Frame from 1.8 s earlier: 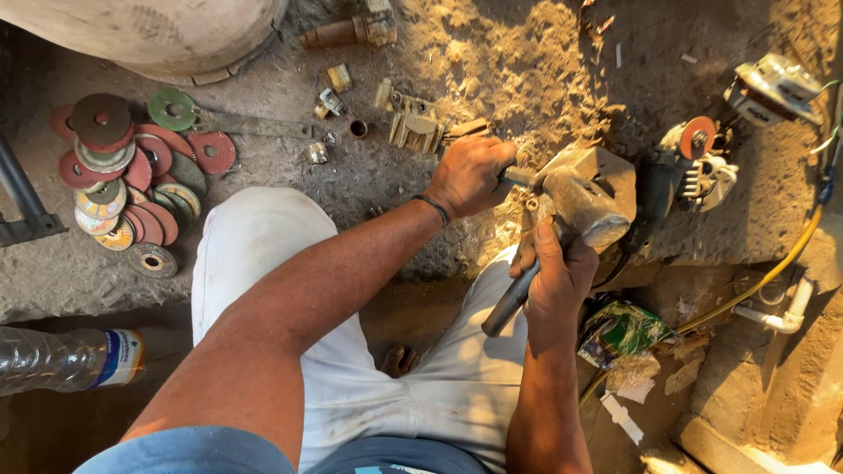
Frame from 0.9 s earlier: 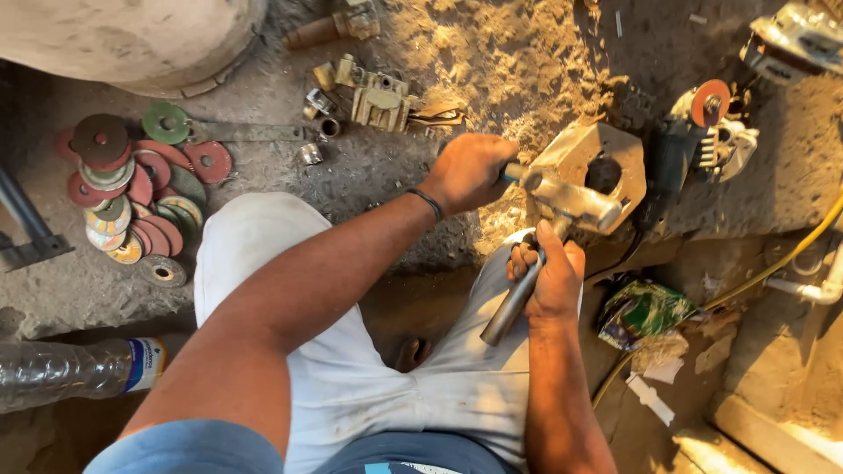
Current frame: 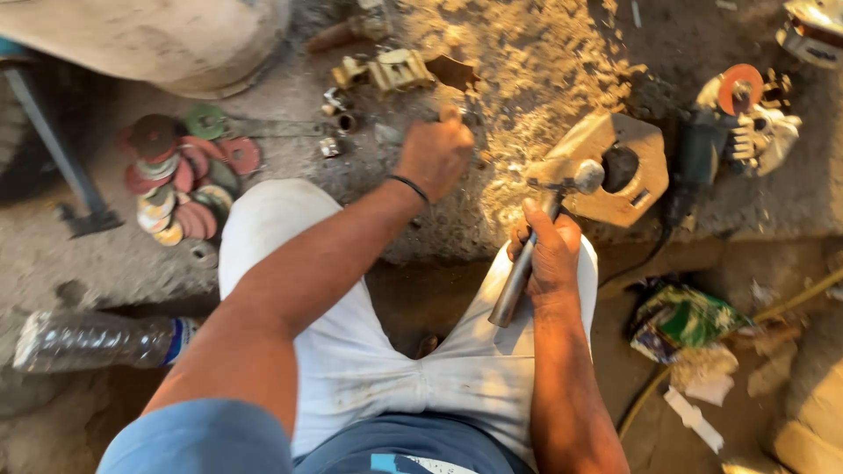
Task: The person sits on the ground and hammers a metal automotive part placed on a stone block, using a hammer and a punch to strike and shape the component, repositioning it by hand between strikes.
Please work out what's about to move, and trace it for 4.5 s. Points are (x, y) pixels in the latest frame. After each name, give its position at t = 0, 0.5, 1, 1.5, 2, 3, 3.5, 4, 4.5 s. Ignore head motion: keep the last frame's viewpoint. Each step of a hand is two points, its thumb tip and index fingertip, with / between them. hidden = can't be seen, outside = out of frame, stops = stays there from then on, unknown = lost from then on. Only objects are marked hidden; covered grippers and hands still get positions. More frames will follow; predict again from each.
steel-handled hammer: (543, 221) (535, 214) (533, 213) (533, 215) (533, 214) (530, 221) (530, 223) (540, 226) (656, 105)
teal steel chisel: (428, 138) (424, 131) (308, 94) (366, 92) (378, 27) (432, 45) (454, 62) (481, 65) (480, 75)
ribbed metal casting with brass fitting: (400, 71) (400, 71) (400, 71) (415, 89) (400, 94) stops
flat rusty metal fragment: (452, 72) (452, 72) (452, 72) (459, 83) (461, 97) stops
left hand: (454, 144)/(450, 148) (434, 138)/(450, 117) (323, 84)/(321, 73) (400, 101)/(391, 70) (429, 37)/(413, 53) (472, 53)/(452, 60) (489, 65)/(467, 81) (497, 71)/(491, 74) (487, 81)/(488, 82)
right hand: (531, 203)/(531, 222) (521, 196)/(524, 210) (515, 195)/(519, 209) (515, 197)/(516, 206) (515, 196)/(516, 213) (512, 204)/(514, 218) (511, 207)/(513, 224) (524, 212)/(529, 217) (628, 50)/(598, 74)

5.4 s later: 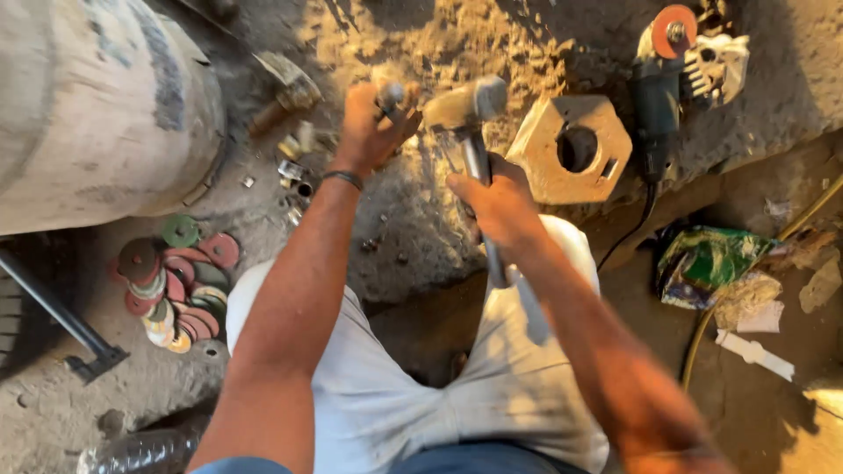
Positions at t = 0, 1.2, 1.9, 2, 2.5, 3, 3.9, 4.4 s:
steel-handled hammer: (477, 158) (474, 162) (479, 169) (478, 168) (474, 171) (466, 162) (437, 176) (432, 181)
teal steel chisel: (387, 103) (363, 119) (354, 119) (346, 120) (240, 172) (229, 176) (253, 192) (276, 192)
left hand: (410, 101)/(409, 89) (369, 112)/(384, 107) (363, 107)/(367, 117) (364, 103)/(367, 115) (256, 158)/(257, 138) (244, 160)/(232, 150) (256, 195)/(259, 182) (295, 200)/(290, 184)
right hand: (451, 180)/(463, 188) (458, 165)/(463, 173) (465, 166)/(471, 173) (465, 170)/(471, 176) (459, 163)/(466, 176) (453, 165)/(466, 172) (428, 176)/(450, 173) (409, 168)/(423, 168)

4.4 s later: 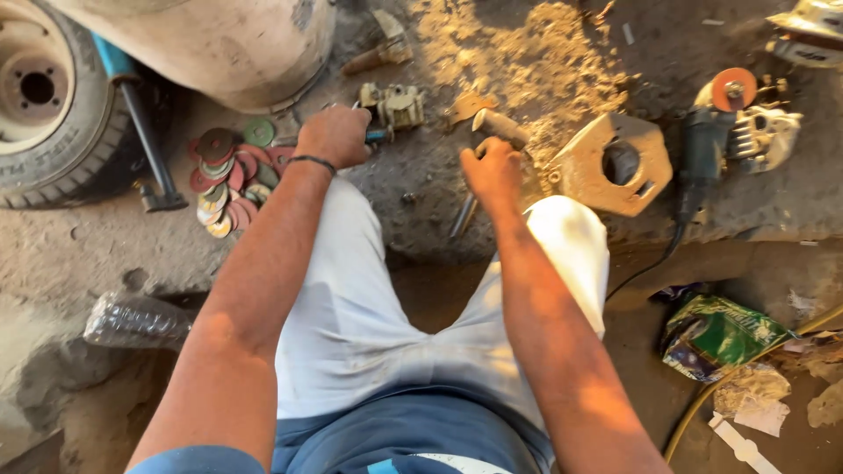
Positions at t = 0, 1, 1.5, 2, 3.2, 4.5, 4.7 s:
teal steel chisel: (345, 137) (353, 141) (363, 127) (354, 105) (505, 128) (492, 124) (492, 124)
ribbed metal casting with brass fitting: (399, 105) (399, 105) (399, 106) (397, 82) (392, 71) stops
flat rusty metal fragment: (470, 105) (470, 105) (470, 105) (434, 131) stops
small chrome fitting: (370, 158) (370, 158) (370, 158) (370, 158) (370, 158) (386, 154) (385, 157)
left hand: (359, 149)/(359, 134) (376, 158)/(373, 144) (373, 129)/(390, 92) (389, 90)/(369, 68) (346, 168)/(340, 160) (385, 158)/(392, 160) (383, 148)/(390, 145)
right hand: (465, 150)/(477, 155) (451, 143)/(461, 154) (422, 167)/(438, 131) (443, 129)/(448, 132) (499, 93)/(503, 101) (424, 204)/(418, 191) (430, 190)/(435, 176)

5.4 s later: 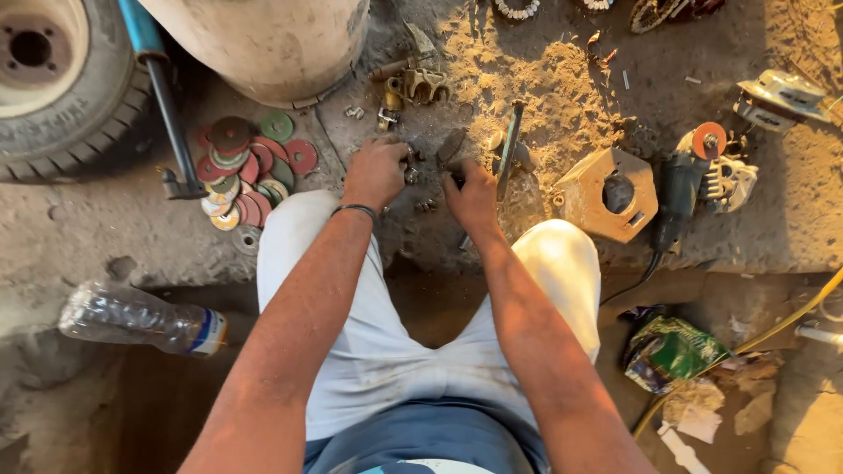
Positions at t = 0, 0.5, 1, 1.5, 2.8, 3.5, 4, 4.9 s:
ribbed metal casting with brass fitting: (423, 87) (423, 87) (423, 87) (423, 87) (398, 95) (381, 107) stops
rusty pipe with metal bracket: (411, 59) (411, 59) (411, 59) (411, 59) (411, 59) (411, 59) (411, 59) (443, 77)
left hand: (403, 162)/(409, 149) (396, 164)/(404, 146) (404, 159)/(407, 140) (401, 153)/(401, 146) (392, 143)/(392, 130) (315, 98)/(304, 96) (338, 97)/(333, 98) (356, 111)/(351, 108)
right hand: (441, 172)/(448, 161) (450, 171)/(454, 152) (452, 176)/(452, 154) (445, 173)/(445, 160) (439, 125)/(436, 95) (389, 175)/(394, 153) (394, 195)/(403, 180) (456, 85)/(444, 66)

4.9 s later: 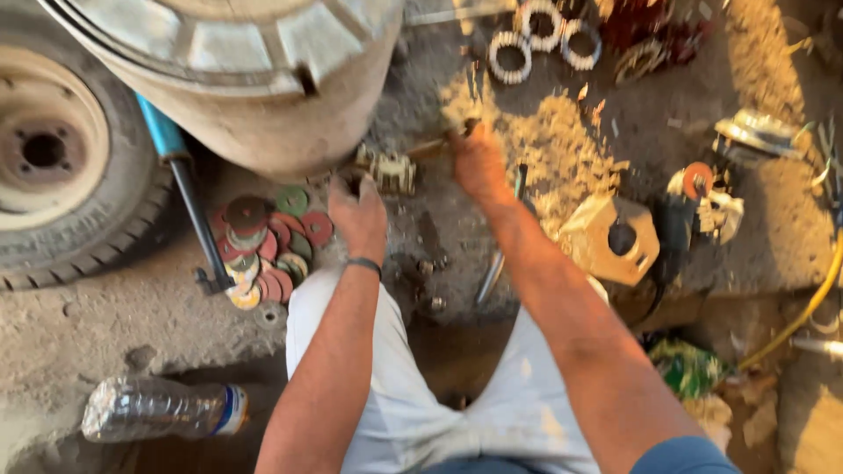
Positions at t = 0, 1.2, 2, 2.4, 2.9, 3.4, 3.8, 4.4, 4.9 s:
teal steel chisel: (518, 198) (528, 222) (527, 212) (499, 207) (497, 170) (504, 174) (517, 182) (517, 186) (514, 175)
rusty pipe with metal bracket: (445, 138) (458, 156) (460, 195) (463, 209) (468, 228) stops
left hand: (365, 177)/(359, 174) (413, 195)/(406, 183) (464, 221)/(449, 211) (494, 204)/(492, 187) (508, 180)/(507, 172) (510, 191)/(512, 174) (516, 195)/(530, 166) (512, 200)/(529, 174) (539, 184)/(532, 184)
right hand: (458, 144)/(445, 128) (509, 212)/(513, 235) (510, 209)/(504, 228) (487, 235)/(483, 228) (496, 240)/(511, 244) (490, 244)/(516, 242) (489, 258)/(513, 246) (489, 263)/(515, 249) (515, 252)/(519, 248)

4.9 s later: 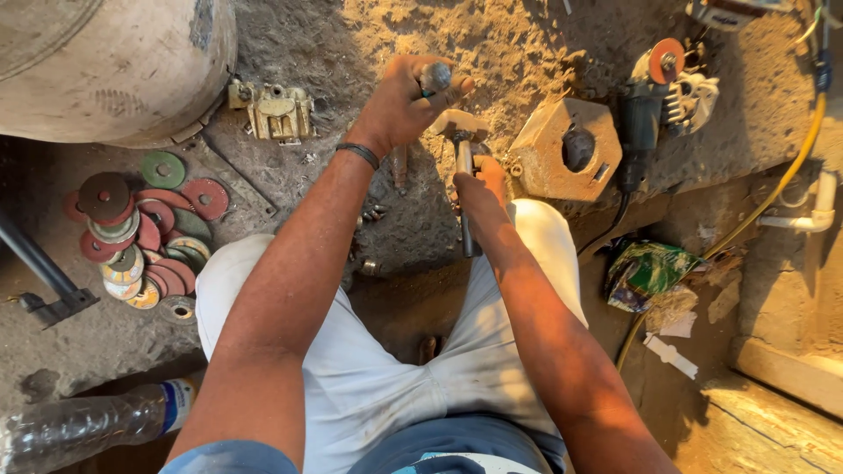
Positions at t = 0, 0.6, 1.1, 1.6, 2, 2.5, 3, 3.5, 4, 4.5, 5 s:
steel-handled hammer: (464, 165) (512, 145) (784, 161) outside (568, 142) (502, 142) (516, 136) (532, 129) (549, 121) (588, 157) (604, 196)
teal steel chisel: (431, 84) (447, 98) (450, 99) (448, 91) (442, 93) (432, 96) (428, 89) (434, 94) (428, 98) (427, 95) (396, 58)
left hand: (467, 91)/(461, 92) (482, 106)/(467, 82) (470, 106)/(468, 90) (477, 97)/(454, 109) (467, 98)/(453, 103) (465, 104)/(459, 99) (458, 93)/(436, 112) (461, 99)/(458, 104) (450, 100)/(440, 111) (451, 101)/(434, 112) (429, 60)/(418, 81)
right hand: (460, 177)/(464, 170) (497, 150)/(505, 175) (674, 137)/(662, 130) outside (531, 181)/(546, 185) (498, 186)/(510, 161) (741, 165)/(739, 157) outside (499, 178)/(523, 191) (506, 155)/(535, 168) (535, 215)/(537, 229)

